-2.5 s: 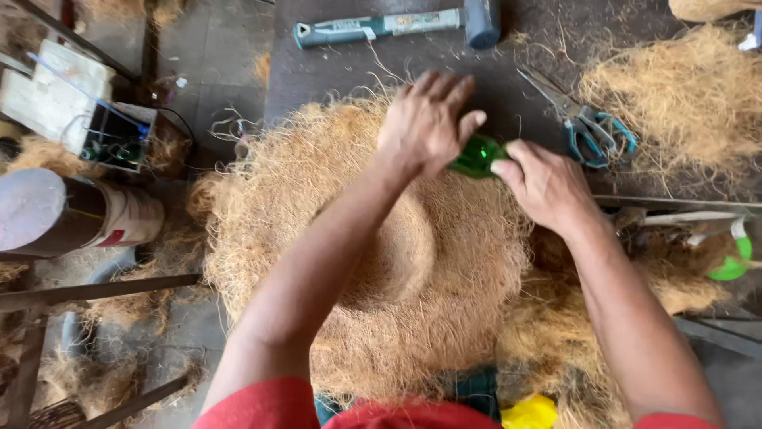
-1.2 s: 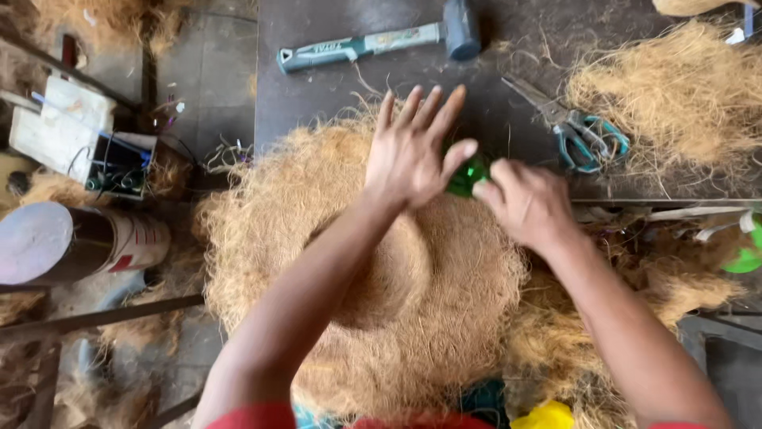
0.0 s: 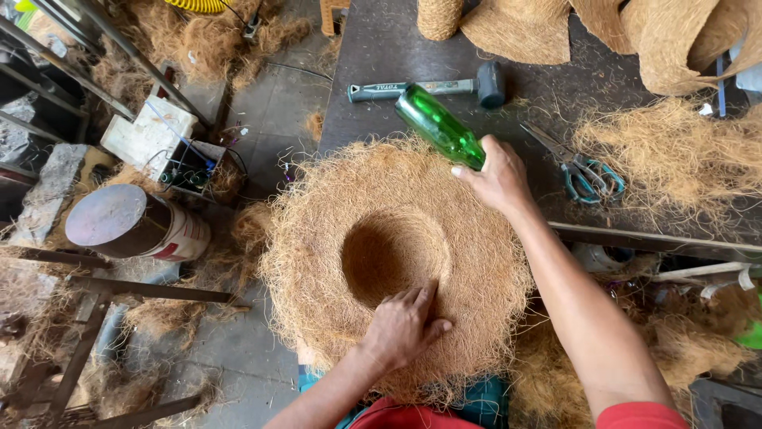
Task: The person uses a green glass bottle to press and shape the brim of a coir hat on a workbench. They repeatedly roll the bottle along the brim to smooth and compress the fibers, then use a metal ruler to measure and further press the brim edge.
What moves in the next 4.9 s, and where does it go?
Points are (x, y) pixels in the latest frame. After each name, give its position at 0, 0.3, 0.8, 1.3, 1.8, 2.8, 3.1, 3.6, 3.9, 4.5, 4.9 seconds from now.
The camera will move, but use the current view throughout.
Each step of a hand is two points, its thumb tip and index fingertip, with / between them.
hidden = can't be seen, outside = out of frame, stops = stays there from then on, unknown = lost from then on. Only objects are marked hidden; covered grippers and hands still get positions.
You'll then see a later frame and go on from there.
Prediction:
green glass bottle: (445, 131) (370, 178) (381, 207) (400, 207) (476, 236) (494, 182) (492, 202) (498, 208) (500, 188) (502, 170) (383, 214)
left hand: (454, 323)/(433, 278) (454, 322)/(436, 277) (412, 335)/(404, 298) (397, 321)/(386, 299) (464, 259)/(464, 214) (508, 144)/(497, 116) (498, 185)/(488, 153) (497, 198)/(489, 163) (513, 159)/(497, 131) (443, 183)/(429, 137) (351, 246)/(358, 212)
right hand: (455, 171)/(482, 161) (398, 204)/(410, 176) (438, 208)/(422, 197) (434, 233)/(442, 216) (492, 268)/(504, 242) (523, 178)/(529, 201) (504, 220)/(518, 212) (501, 233)/(518, 221) (508, 199)/(526, 209) (510, 210)/(525, 202) (425, 234)/(424, 213)

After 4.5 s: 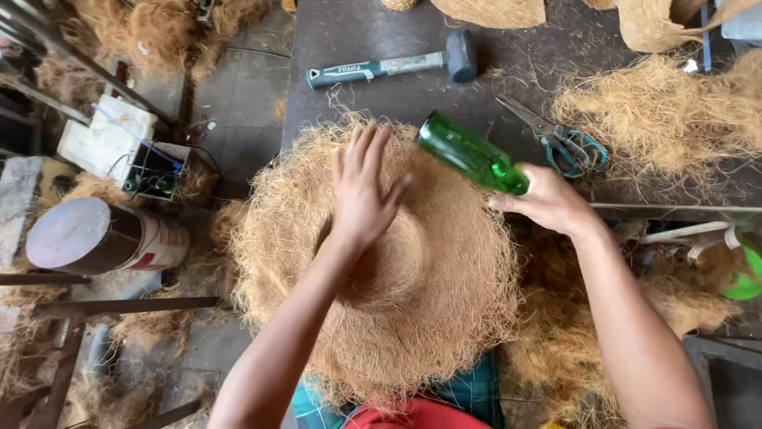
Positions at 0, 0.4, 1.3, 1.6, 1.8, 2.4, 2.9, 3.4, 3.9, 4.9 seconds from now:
green glass bottle: (474, 156) (355, 213) (417, 223) (442, 223) (457, 219) (469, 173) (471, 174) (475, 170) (465, 189) (441, 122)
left hand: (411, 178)/(391, 129) (324, 250)/(327, 213) (354, 226)/(369, 198) (367, 244)/(381, 225) (448, 248)/(443, 198) (482, 132)/(473, 107) (487, 134)/(472, 105) (495, 128)/(475, 97) (472, 183)/(463, 131) (431, 316)/(411, 280)
right hand: (485, 200)/(501, 188) (401, 230)/(397, 208) (444, 260)/(456, 244) (468, 258)/(481, 233) (472, 249)/(485, 224) (498, 178)/(503, 183) (496, 170)/(503, 188) (500, 172)/(509, 192) (478, 206)/(492, 203) (446, 177)/(470, 162)

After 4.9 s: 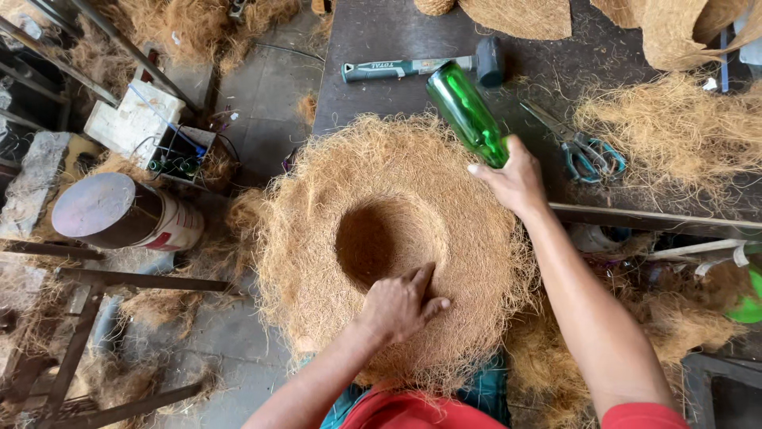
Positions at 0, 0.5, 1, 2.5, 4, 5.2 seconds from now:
green glass bottle: (472, 118) (523, 130) (495, 127) (503, 123) stops
coir fiber hat: (395, 248) (384, 259) (389, 262) (389, 254) stops
left hand: (454, 297)/(433, 265) (429, 322)/(425, 278) (454, 178)/(451, 162) (456, 159)/(464, 149) (451, 161)/(451, 143) (461, 164)/(455, 149)
right hand: (473, 170)/(496, 158) (527, 168)/(553, 155) (511, 162)/(525, 143) (489, 153)/(486, 150) (660, 146)/(645, 140) (657, 157)/(647, 143)

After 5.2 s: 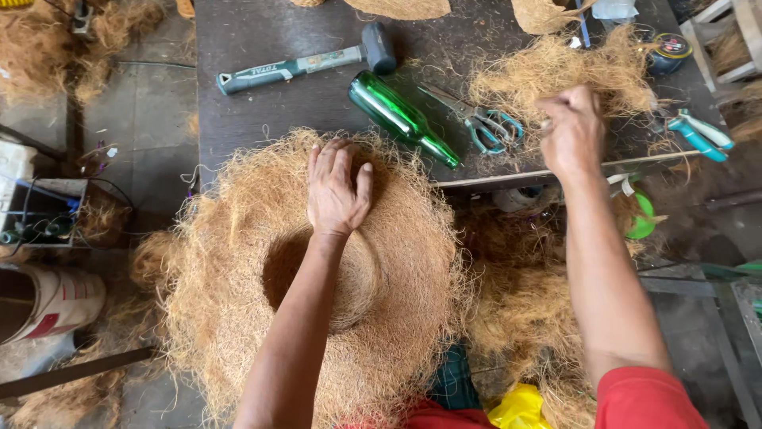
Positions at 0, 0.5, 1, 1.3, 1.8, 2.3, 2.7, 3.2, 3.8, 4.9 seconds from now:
green glass bottle: (401, 117) (401, 117) (401, 117) (401, 117) (413, 105) (375, 230) (386, 186) (374, 161) (377, 153) (382, 164)
left hand: (370, 165)/(360, 149) (371, 164)/(361, 149) (370, 166)/(360, 152) (367, 164)/(362, 151) (341, 152)/(349, 149) (356, 249)/(348, 218) (376, 142)/(359, 114) (368, 88)/(348, 94) (372, 116)/(358, 103) (388, 123)/(361, 89)
right hand: (549, 120)/(537, 108) (558, 123)/(547, 122) (504, 286)/(490, 276) (484, 179)/(482, 168) (437, 146)/(435, 104) (403, 241)/(385, 211) (404, 173)/(407, 178) (399, 154)/(410, 161) (396, 140)/(411, 151) (398, 149)/(412, 160)

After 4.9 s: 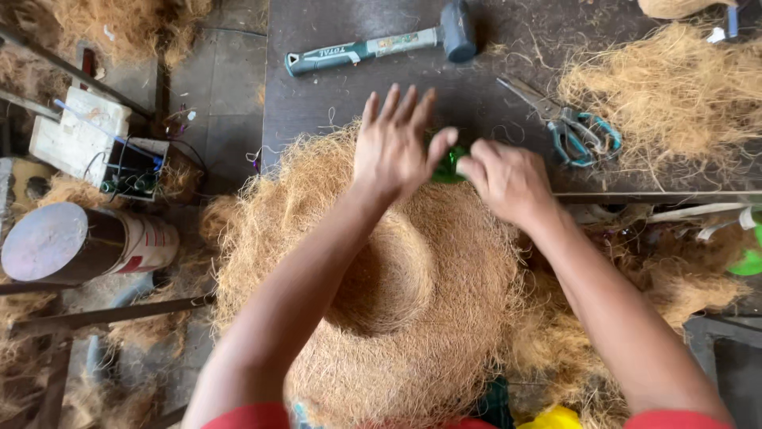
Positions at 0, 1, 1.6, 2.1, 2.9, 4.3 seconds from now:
green glass bottle: (443, 164) (452, 160) (478, 150) (493, 182) (517, 215) (460, 170)
left hand: (456, 132)/(431, 86) (452, 120)/(429, 67) (314, 261)/(280, 207) (308, 252)/(294, 191) (349, 221)/(348, 165) (478, 131)/(463, 94)
right hand: (463, 157)/(477, 169) (476, 145)/(478, 169) (476, 219)/(494, 206) (477, 250)/(498, 232) (518, 273)/(548, 258) (489, 166)/(494, 183)

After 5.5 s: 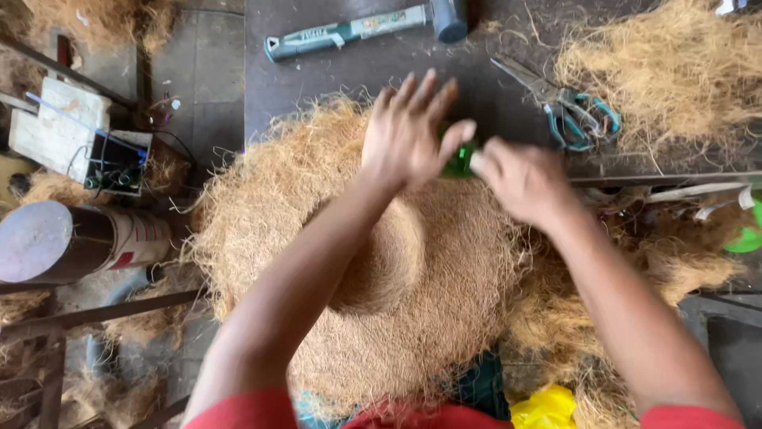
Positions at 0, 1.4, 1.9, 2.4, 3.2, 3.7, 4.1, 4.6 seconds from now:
green glass bottle: (455, 158) (472, 141) (375, 166) (366, 213) (415, 202) (432, 166) (434, 172) (424, 181)
left hand: (472, 128)/(454, 78) (497, 109)/(470, 49) (324, 248)/(292, 194) (315, 233)/(307, 180) (313, 241)/(320, 175) (429, 147)/(418, 112) (429, 161)/(424, 104) (407, 189)/(409, 131)
right hand: (476, 155)/(490, 175) (470, 153)/(501, 152) (409, 197)/(429, 175) (413, 244)/(421, 223) (440, 242)/(460, 214) (448, 189)/(471, 180) (444, 197)/(465, 172) (438, 214)/(458, 186)

